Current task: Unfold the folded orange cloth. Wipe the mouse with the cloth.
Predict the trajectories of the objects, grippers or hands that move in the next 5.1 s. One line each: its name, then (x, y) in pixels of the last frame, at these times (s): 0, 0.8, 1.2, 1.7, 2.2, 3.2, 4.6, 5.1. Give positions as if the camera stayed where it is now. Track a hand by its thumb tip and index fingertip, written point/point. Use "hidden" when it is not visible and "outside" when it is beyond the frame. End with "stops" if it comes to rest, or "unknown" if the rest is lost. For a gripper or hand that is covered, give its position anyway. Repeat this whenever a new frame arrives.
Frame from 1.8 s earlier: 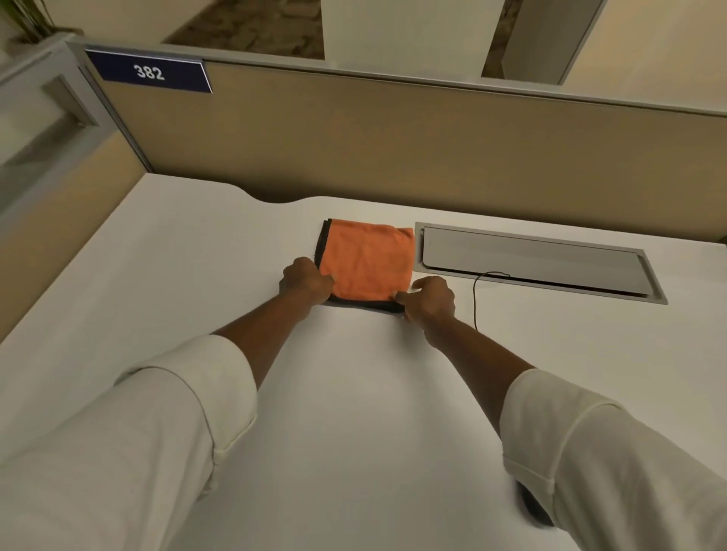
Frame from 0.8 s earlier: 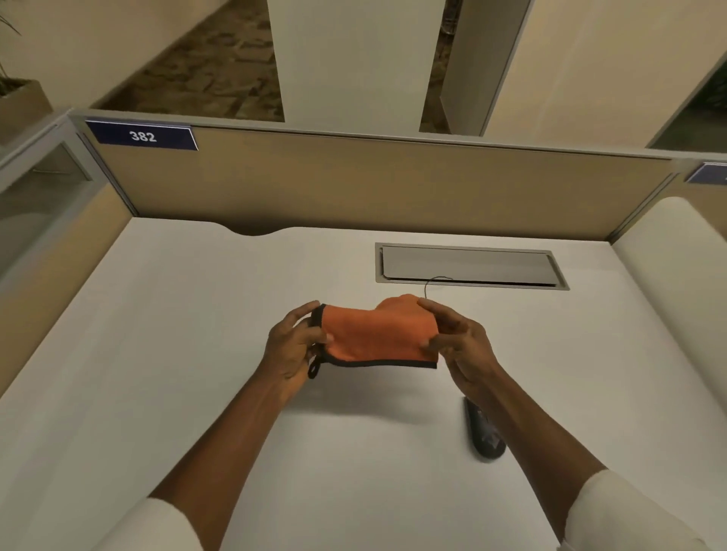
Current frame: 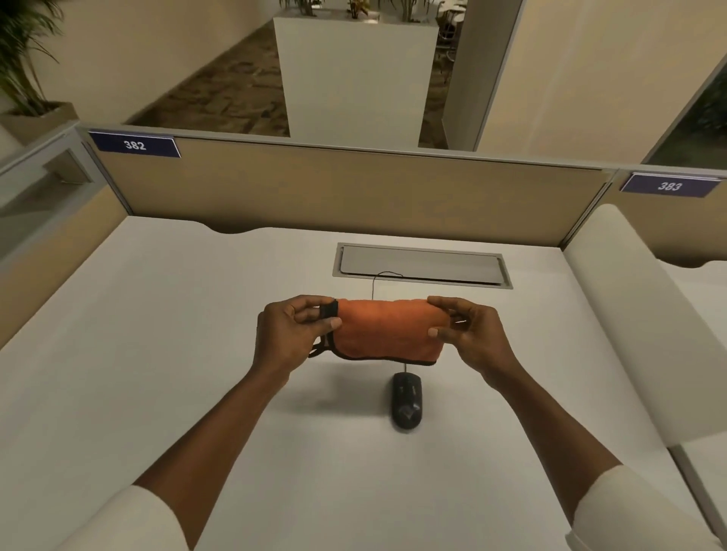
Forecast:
orange cloth with black trim: (384, 329) (406, 363) (424, 404) (450, 422) (444, 424) (436, 432) (428, 449) (424, 458)
left hand: (338, 322)/(330, 302) (355, 360)/(346, 363) (378, 420)/(371, 424) (426, 463)/(413, 464) (402, 420)/(390, 378) (422, 419)/(409, 376) (409, 423)/(405, 377) (412, 421)/(406, 376)
right hand: (428, 332)/(429, 301) (451, 326)/(458, 312) (450, 383)/(463, 371) (468, 385)/(475, 378) (445, 382)/(460, 350) (424, 418)/(428, 375) (419, 399)/(412, 382) (426, 417)/(412, 387)

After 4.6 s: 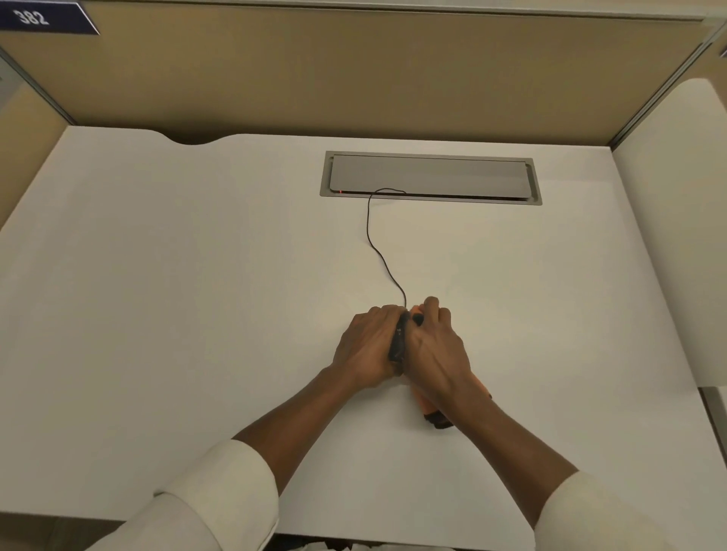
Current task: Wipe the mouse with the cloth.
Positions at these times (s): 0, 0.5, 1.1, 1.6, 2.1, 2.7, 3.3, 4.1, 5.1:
orange cloth with black trim: (426, 400) (421, 409) (418, 408) (429, 375) (423, 383) (420, 401) (432, 385) (434, 369) (429, 381)
right hand: (417, 346)/(411, 325) (426, 366)/(411, 331) (422, 364)/(415, 335) (418, 321)/(420, 312) (417, 333)/(413, 322) (418, 356)/(416, 344) (421, 333)/(415, 320) (424, 316)/(420, 309) (426, 332)/(418, 323)

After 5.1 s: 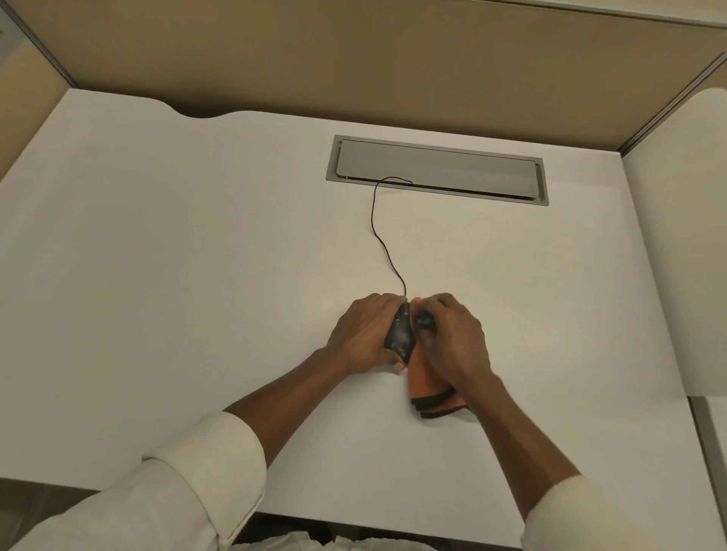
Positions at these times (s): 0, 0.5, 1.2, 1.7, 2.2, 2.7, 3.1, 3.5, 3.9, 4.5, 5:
orange cloth with black trim: (424, 373) (418, 390) (424, 374) (415, 404) (422, 385) (422, 383) (422, 429) (436, 417) (423, 391) (375, 362) (372, 359)
left hand: (407, 360)/(401, 308) (407, 361)/(403, 307) (407, 361)/(402, 307) (406, 356)/(402, 304) (406, 362)/(404, 306) (404, 360)/(400, 309) (407, 365)/(401, 302) (405, 363)/(391, 290) (415, 366)/(400, 342) (371, 347)/(363, 329) (357, 300)/(348, 295)
right hand: (424, 324)/(417, 314) (422, 350)/(417, 323) (424, 323)/(415, 312) (423, 377)/(408, 342) (428, 338)/(417, 324) (429, 342)/(419, 324) (426, 384)/(419, 361) (437, 387)/(458, 345) (432, 374)/(451, 344) (400, 396)/(392, 356) (425, 342)/(436, 309)

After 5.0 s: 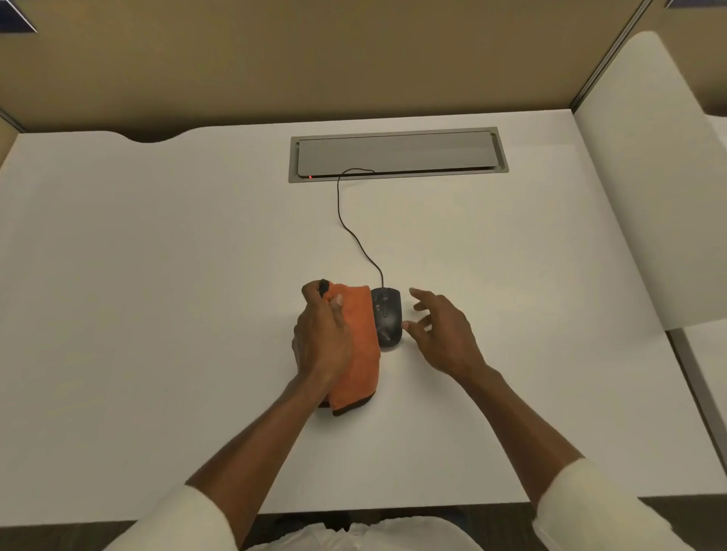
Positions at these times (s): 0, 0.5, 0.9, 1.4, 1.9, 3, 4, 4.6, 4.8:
orange cloth with black trim: (356, 348) (362, 332) (368, 352) (367, 340) (372, 362) (355, 338) (358, 345) (366, 361) (364, 346)
left hand: (332, 292)/(322, 290) (366, 278)/(331, 269) (379, 310)/(345, 280) (377, 291)/(353, 271) (376, 305)/(350, 285) (377, 287)/(366, 262) (378, 297)/(369, 267) (375, 313)/(363, 281) (377, 292)/(365, 268)
right hand: (406, 322)/(413, 289) (398, 340)/(393, 293) stops

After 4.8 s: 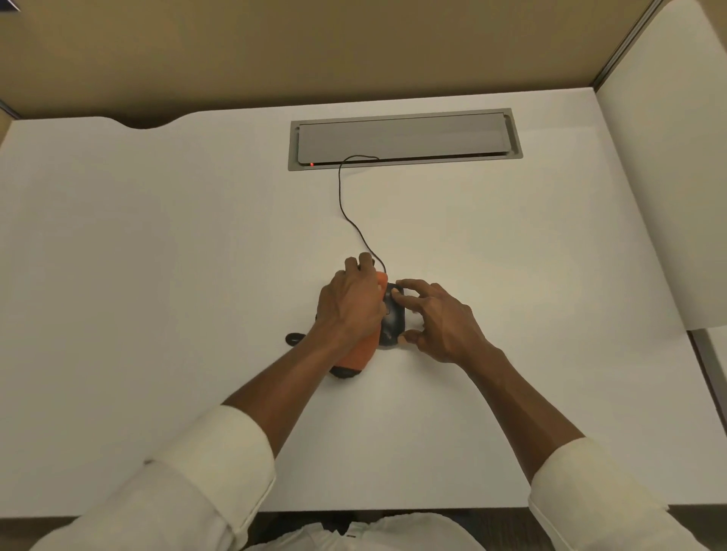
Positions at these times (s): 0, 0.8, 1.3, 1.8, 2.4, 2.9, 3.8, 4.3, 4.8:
orange cloth with black trim: (365, 344) (380, 354) (385, 358) (403, 378) (417, 400) (394, 369) (361, 331) (386, 369) (386, 375)
black wired mouse: (392, 315) (395, 313) (394, 313) (394, 308) (386, 299) (392, 311) stops
left hand: (379, 288)/(366, 263) (371, 306)/(355, 278) (377, 314)/(355, 282) (393, 329)/(366, 295) (401, 358)/(388, 323) (375, 314)/(353, 297) (371, 278)/(354, 261) (365, 318)/(341, 305) (380, 307)/(361, 287)

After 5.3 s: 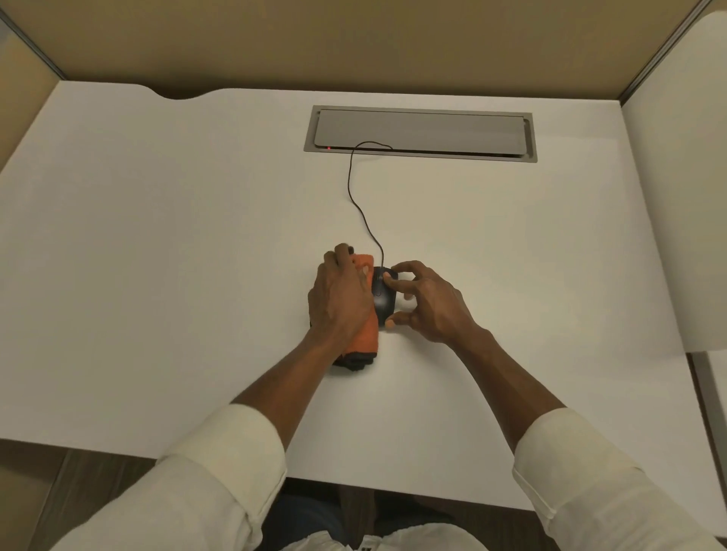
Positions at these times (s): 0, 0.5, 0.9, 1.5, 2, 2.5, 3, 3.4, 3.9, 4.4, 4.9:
orange cloth with black trim: (365, 325) (381, 380) (370, 328) (374, 353) (371, 388) (372, 383) (406, 339) (412, 323) (399, 314) (410, 296) (393, 325)
left hand: (363, 267)/(346, 252) (379, 329)/(365, 286) (371, 269)/(354, 249) (356, 301)/(336, 284) (355, 335)/(335, 317) (356, 341)/(324, 329) (404, 332)/(384, 317) (373, 319)/(358, 264) (381, 323)/(377, 274) (372, 320)/(375, 274) (379, 320)/(377, 275)
right hand: (386, 322)/(383, 278) (384, 322)/(381, 281) (382, 324)/(383, 279) (387, 322)/(383, 278) (387, 327)/(386, 277) (379, 346)/(383, 301) (392, 363)/(405, 325) (410, 305)/(450, 260) (393, 302)/(420, 265) (411, 278)/(430, 249) (395, 316)/(403, 277)

